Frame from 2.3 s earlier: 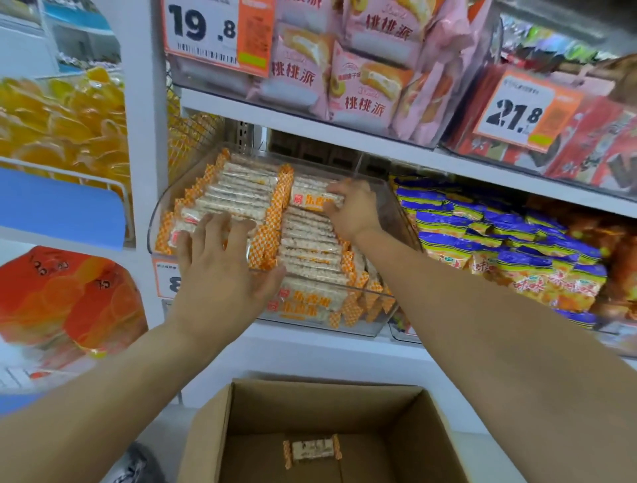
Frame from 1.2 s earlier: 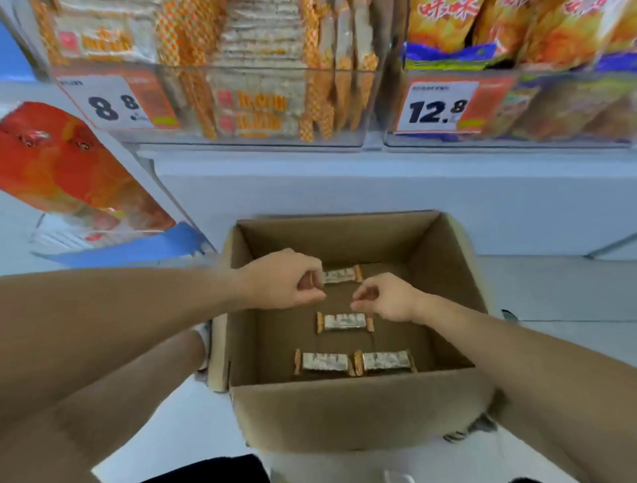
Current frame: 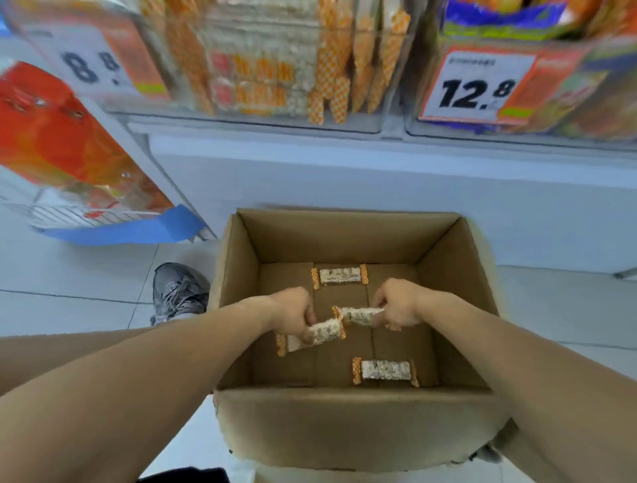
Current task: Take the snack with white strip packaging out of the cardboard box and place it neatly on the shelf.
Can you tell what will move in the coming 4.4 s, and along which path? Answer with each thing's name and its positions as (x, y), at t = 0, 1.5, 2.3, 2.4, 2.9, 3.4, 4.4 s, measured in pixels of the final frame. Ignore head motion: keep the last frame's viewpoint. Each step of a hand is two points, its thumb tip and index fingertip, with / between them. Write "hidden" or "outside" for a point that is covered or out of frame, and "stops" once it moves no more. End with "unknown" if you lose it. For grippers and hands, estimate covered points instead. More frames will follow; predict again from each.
white snack bar with orange ends: (360, 317) (412, 108) (412, 63) (412, 32) (395, 31) (356, 142) outside
white snack bar with orange ends: (312, 336) (272, 162) (287, 77) (303, 76) (300, 60) (325, 100) hidden
left hand: (315, 341)/(313, 328) (310, 185)/(305, 168) (284, 77)/(299, 86) (291, 78)/(308, 70) (289, 37)/(316, 61) (334, 163)/(342, 129) (175, 15)/outside
right hand: (370, 319)/(370, 307) (462, 152)/(444, 83) (455, 118)/(463, 58) (460, 96)/(463, 46) (426, 90)/(440, 35) (380, 159)/(375, 78) outside

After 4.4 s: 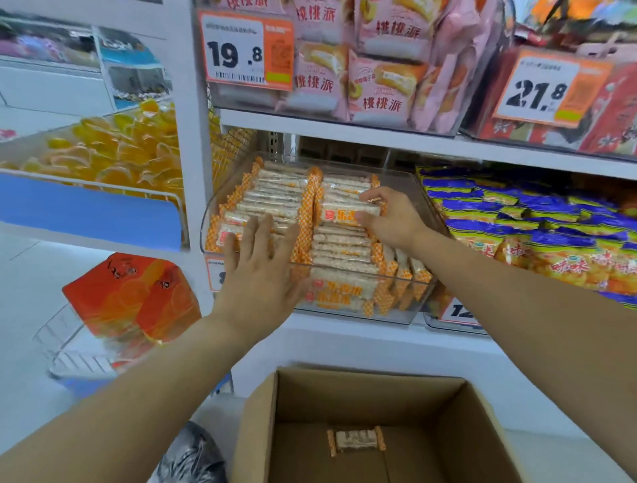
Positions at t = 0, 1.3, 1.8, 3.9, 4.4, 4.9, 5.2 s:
white snack bar with orange ends: (356, 439) (356, 439) (356, 439) (396, 332) (384, 336) (400, 326) (428, 331)
white snack bar with orange ends: hidden outside outside (475, 328) (452, 319) (454, 306) (446, 314)
left hand: (313, 271)/(291, 230) (361, 363)/(354, 372) (343, 467)/(342, 449) (389, 302)/(381, 315) (381, 308)/(376, 310) (385, 276)/(372, 308) (452, 310)/(435, 325)
right hand: (356, 211)/(361, 198) (403, 390)/(405, 385) outside (477, 349)/(494, 328) (493, 347)/(479, 297) (496, 339)/(480, 295) (471, 334)/(457, 297)

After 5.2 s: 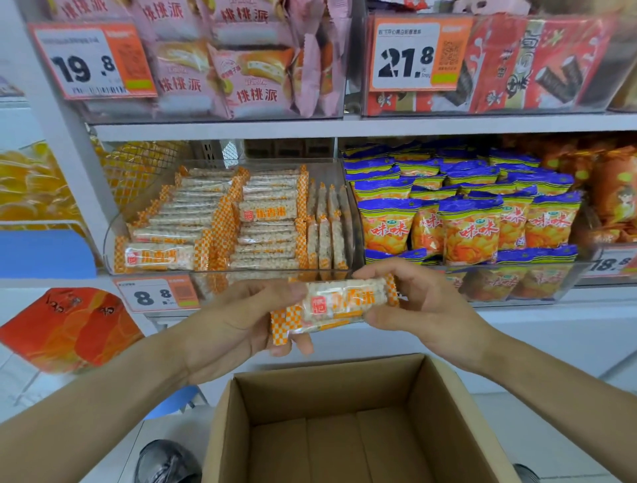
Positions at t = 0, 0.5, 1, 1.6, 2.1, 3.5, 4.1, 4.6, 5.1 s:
white snack bar with orange ends: (323, 321) (306, 278) hidden hidden hidden hidden hidden hidden hidden
white snack bar with orange ends: (340, 301) (296, 295) (269, 217) (265, 221) (269, 224) stops
left hand: (313, 300)/(326, 314) (245, 241)/(272, 244) (209, 251)/(206, 226) (197, 253)/(205, 231) (201, 256)/(206, 230) (177, 254)/(186, 230) (173, 254)/(185, 228) (191, 252)/(180, 236) (190, 252)/(174, 238)
right hand: (368, 317)/(357, 281) (326, 316)/(313, 263) (281, 222)/(277, 195) (265, 219)/(265, 194) (200, 188)/(216, 169) (166, 188)/(190, 176) (246, 196)/(257, 179) (267, 232)/(251, 200) (199, 254)/(196, 236)

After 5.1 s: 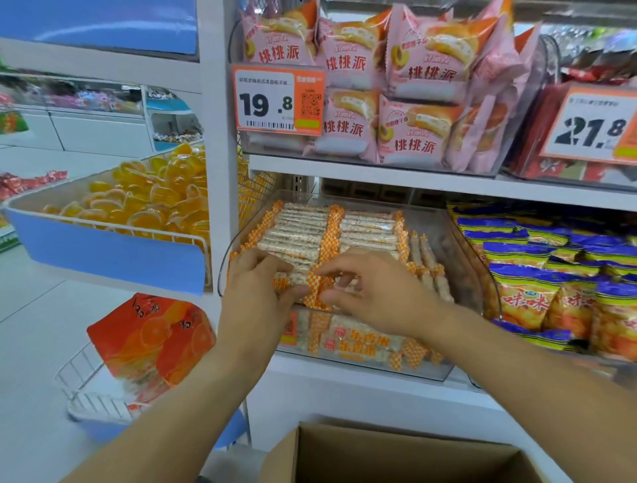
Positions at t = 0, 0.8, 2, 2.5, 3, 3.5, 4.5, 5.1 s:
left hand: (303, 288)/(289, 270) (334, 279)/(327, 255) (352, 293)/(345, 274) (348, 296)/(339, 279) (370, 292)/(363, 274) (372, 265)/(365, 253) (361, 264)/(361, 241) (360, 259)/(360, 237)
right hand: (319, 293)/(315, 273) (386, 281)/(387, 242) (366, 257)/(390, 221) (362, 257)/(386, 223) (420, 285)/(412, 249) (523, 315)/(518, 301) (393, 269)/(399, 246) (396, 258)/(393, 250)

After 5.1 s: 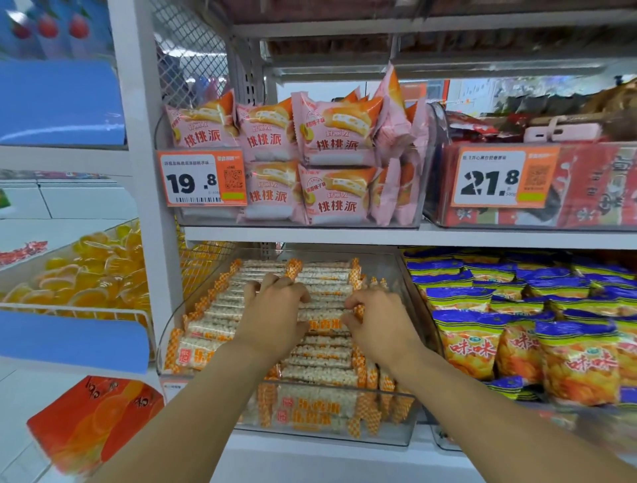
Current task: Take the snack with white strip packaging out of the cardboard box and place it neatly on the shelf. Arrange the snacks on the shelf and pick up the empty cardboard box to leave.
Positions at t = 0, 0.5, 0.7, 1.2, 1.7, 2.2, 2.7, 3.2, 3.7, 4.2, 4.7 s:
left hand: (311, 315)/(310, 292) (379, 319)/(379, 311) (491, 324)/(478, 297) (559, 324)/(523, 284) (553, 328)/(519, 289) (563, 327)/(520, 291) (588, 339)/(557, 326) outside outside outside outside
right hand: (346, 310)/(345, 302) (433, 316)/(423, 312) (538, 307)/(535, 293) (615, 318)/(591, 265) (606, 320)/(577, 276) (597, 377)/(564, 327) (629, 378)/(594, 327) outside outside outside outside

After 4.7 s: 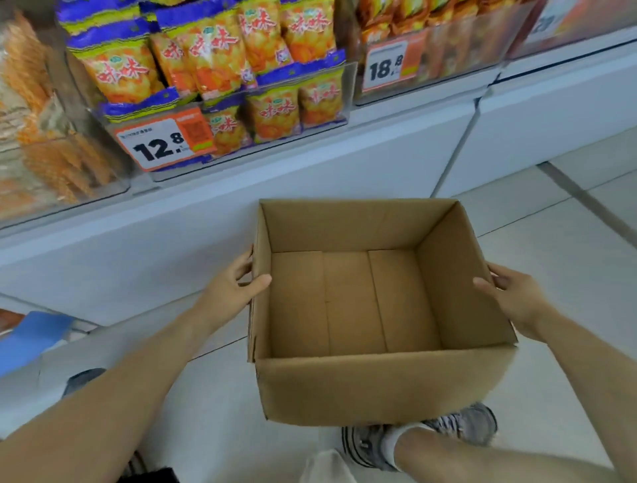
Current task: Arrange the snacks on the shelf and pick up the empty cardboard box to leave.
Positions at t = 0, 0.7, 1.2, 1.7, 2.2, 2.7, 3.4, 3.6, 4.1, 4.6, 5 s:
open cardboard box: (370, 309) (628, 225) hidden hidden hidden hidden hidden hidden outside outside outside
left hand: (271, 273)/(257, 240) (502, 178)/(497, 150) outside unknown
right hand: (476, 281)/(474, 266) outside unknown

